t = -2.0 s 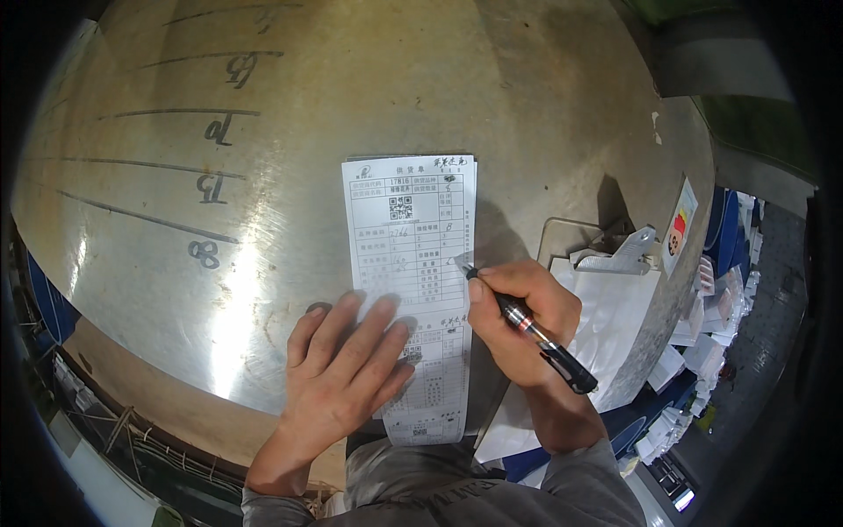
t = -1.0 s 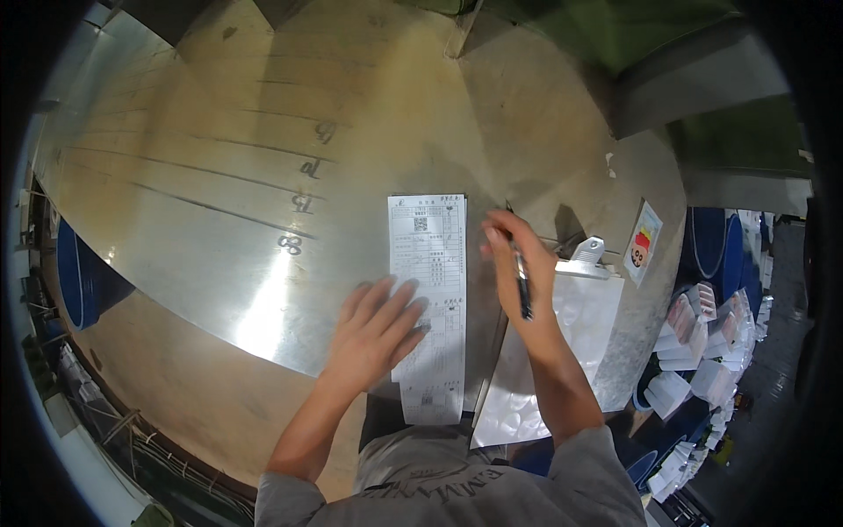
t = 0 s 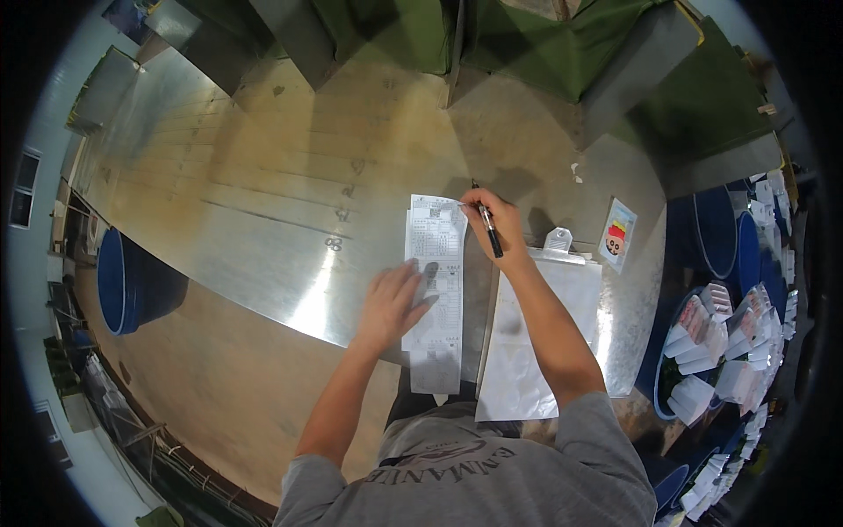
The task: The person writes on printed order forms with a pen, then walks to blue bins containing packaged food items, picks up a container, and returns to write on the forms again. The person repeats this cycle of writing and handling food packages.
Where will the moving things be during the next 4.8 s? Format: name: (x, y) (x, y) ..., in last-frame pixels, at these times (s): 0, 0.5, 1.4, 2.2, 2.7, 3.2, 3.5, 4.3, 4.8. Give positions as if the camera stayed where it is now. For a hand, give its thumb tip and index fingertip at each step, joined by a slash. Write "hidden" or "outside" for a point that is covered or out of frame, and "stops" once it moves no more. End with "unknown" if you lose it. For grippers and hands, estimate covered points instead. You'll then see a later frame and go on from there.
black pen: (487, 224) (589, 312) (655, 525) (701, 475) (670, 413) (640, 367) (573, 309) (559, 307) (564, 310)
printed order form with QR codes: (436, 287) (474, 312) (639, 509) (686, 466) (548, 454) (507, 400) (507, 379) stops
left hand: (425, 306)/(417, 274) (445, 306)/(449, 288) (646, 496)/(647, 487) (683, 460)/(682, 453) (524, 462)/(523, 455) (483, 402)/(485, 396) (490, 377)/(489, 371) stops
right hand: (463, 210)/(466, 200) (542, 284)/(555, 269) (655, 517)/(662, 509) (705, 465)/(707, 458) (664, 408)/(653, 399) (621, 355)/(622, 347) (546, 299)/(547, 292) (532, 295)/(538, 289) (537, 295)/(543, 289)

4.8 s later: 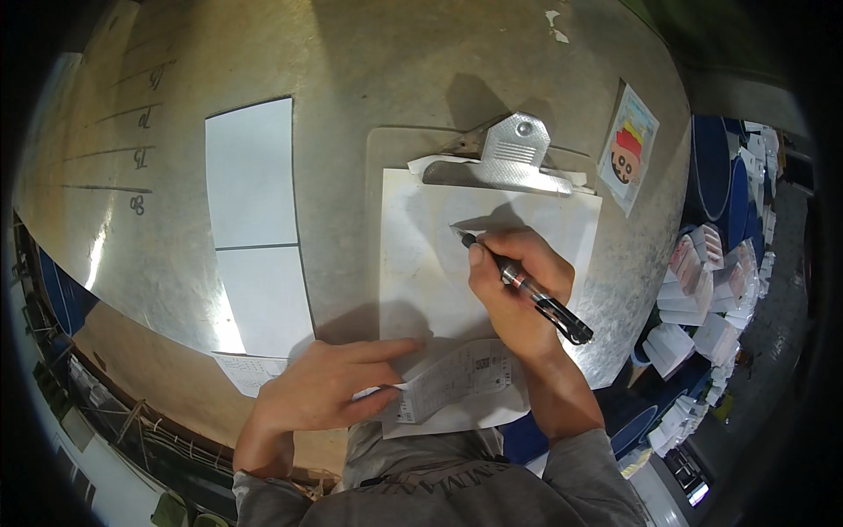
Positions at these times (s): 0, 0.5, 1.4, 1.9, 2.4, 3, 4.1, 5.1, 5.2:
black pen: (524, 286) (528, 286) (547, 272) (548, 270) (538, 279) (535, 279) (656, 510) (662, 475) (661, 475)
printed order form with QR codes: (428, 391) (430, 391) (424, 368) (426, 364) (432, 367) (433, 366) (582, 525) (662, 465) (663, 464)
left hand: (392, 395)/(385, 386) (393, 394)/(388, 384) (379, 383)/(378, 374) (378, 381)/(377, 373) (385, 386)/(383, 377) (384, 386)/(383, 377) (591, 519)/(601, 511) (670, 455)/(666, 451) (671, 454)/(666, 450)
right hand: (473, 253)/(484, 242) (478, 255)/(490, 246) (494, 244)/(505, 237) (493, 242)/(504, 232) (488, 250)/(499, 240) (488, 247)/(501, 241) outside/(648, 511) (666, 470)/(665, 464) (665, 471)/(663, 464)

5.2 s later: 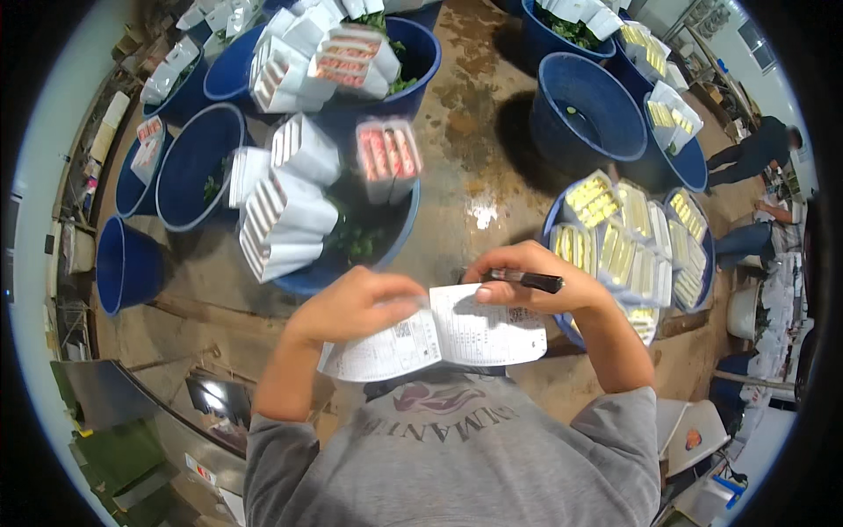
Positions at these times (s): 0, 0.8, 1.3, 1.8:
black pen: (514, 277) (595, 66) (581, 23) (570, 0)
printed order form with QR codes: (439, 332) (533, 98) (531, 39) (526, 7)
left hand: (411, 314)/(420, 304) (497, 112)/(499, 109) (502, 46)/(503, 50) (505, 12)/(501, 17)
right hand: (478, 301)/(473, 286) (570, 67)/(569, 73) (560, 21)/(559, 27) outside/(551, 1)

